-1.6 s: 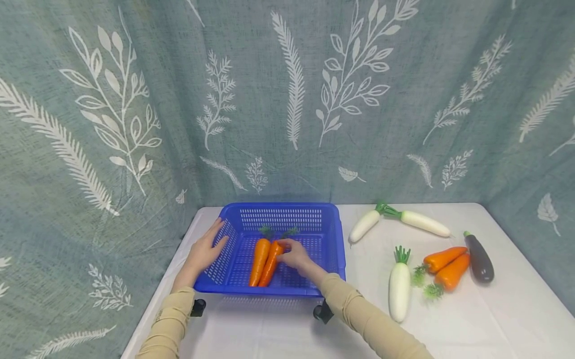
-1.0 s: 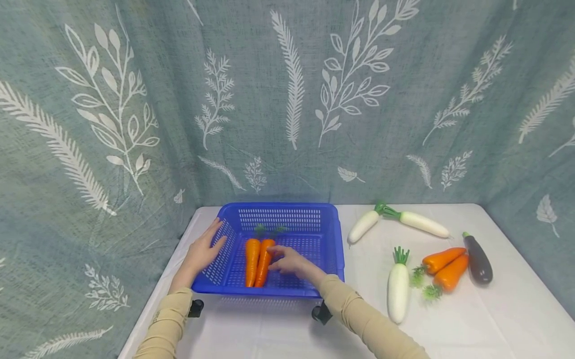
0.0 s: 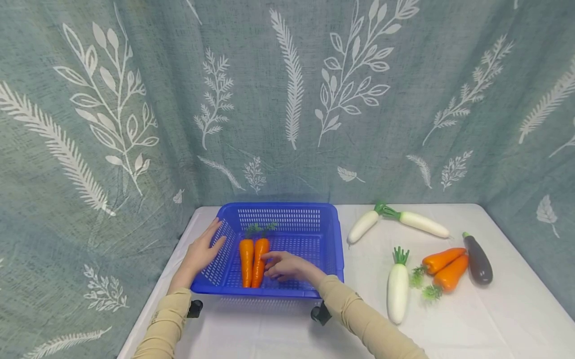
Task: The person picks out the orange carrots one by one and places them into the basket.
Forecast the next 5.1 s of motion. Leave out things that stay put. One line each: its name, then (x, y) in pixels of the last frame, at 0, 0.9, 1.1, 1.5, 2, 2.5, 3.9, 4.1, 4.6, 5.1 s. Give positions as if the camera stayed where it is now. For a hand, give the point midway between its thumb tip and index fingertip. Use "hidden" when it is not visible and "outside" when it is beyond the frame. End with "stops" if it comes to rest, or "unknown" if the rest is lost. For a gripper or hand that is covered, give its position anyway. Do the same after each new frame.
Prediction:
right hand: (253, 265) (253, 263) (253, 260) (255, 253) (259, 249) (269, 247) (332, 229) (347, 226) (393, 224) (423, 235)

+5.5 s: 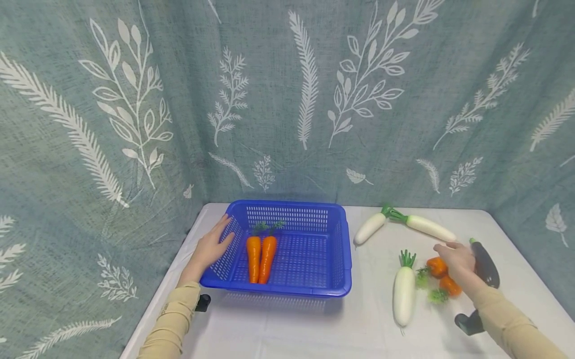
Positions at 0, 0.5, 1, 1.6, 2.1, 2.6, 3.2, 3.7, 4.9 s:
orange carrot: (442, 264) (437, 257) (436, 257) (437, 257) (437, 256) (437, 256) (437, 258) (436, 256) (431, 248)
right hand: (429, 245) (416, 249) (412, 249) (411, 249) (412, 249) (412, 249) (413, 249) (413, 248) (408, 239)

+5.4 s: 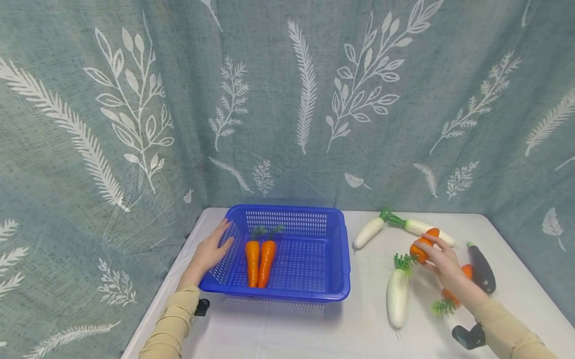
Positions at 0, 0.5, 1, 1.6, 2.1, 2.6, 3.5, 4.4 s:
orange carrot: (424, 245) (417, 244) (402, 242) (384, 241) (370, 239) (355, 240) (329, 241) (307, 241)
right hand: (401, 236) (395, 236) (381, 234) (365, 233) (353, 232) (339, 233) (313, 237) (292, 235)

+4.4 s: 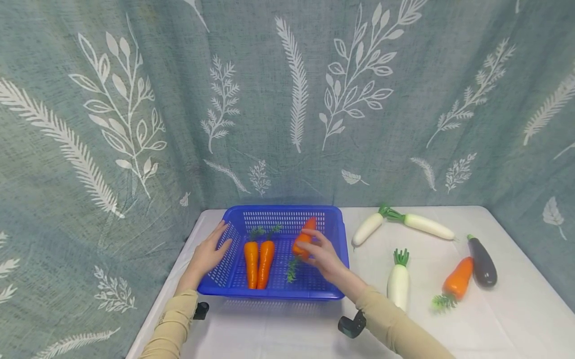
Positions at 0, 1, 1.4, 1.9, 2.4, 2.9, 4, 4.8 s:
orange carrot: (305, 240) (284, 247) (284, 253) (281, 258) (279, 259) stops
right hand: (289, 235) (266, 243) (265, 250) (264, 259) (266, 262) (263, 264) (263, 263) (266, 259)

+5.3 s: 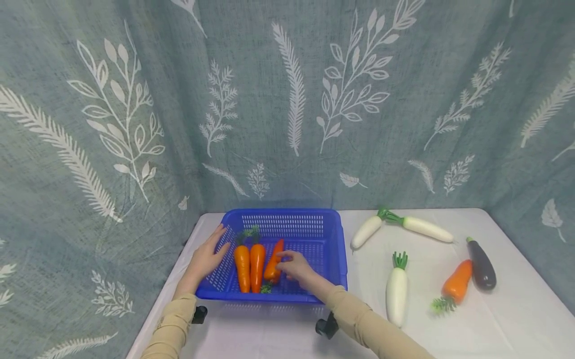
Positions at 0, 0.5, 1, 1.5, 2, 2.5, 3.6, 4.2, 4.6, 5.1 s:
orange carrot: (457, 282) (457, 282) (457, 282) (457, 282) (457, 282) (457, 282) (457, 282) (445, 281) (441, 276) (440, 275)
right hand: (265, 259) (272, 255) (286, 249) (306, 241) (337, 240) (365, 243) (429, 253) (430, 264) (419, 264) (420, 264)

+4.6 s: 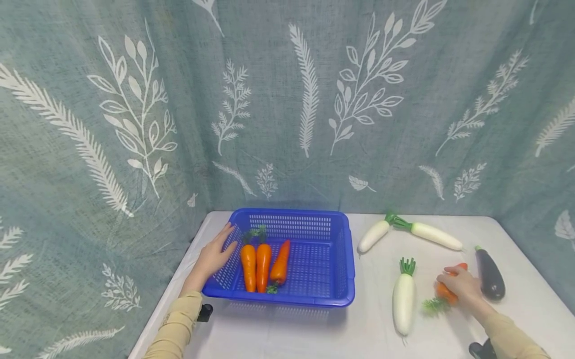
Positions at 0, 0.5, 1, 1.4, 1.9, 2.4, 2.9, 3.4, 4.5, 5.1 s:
orange carrot: (451, 284) (451, 283) (451, 283) (452, 283) (451, 281) (450, 275) (451, 262) (445, 263) (401, 254) (383, 252)
right hand: (429, 271) (429, 271) (429, 271) (429, 270) (429, 267) (429, 261) (432, 248) (428, 248) (381, 240) (365, 237)

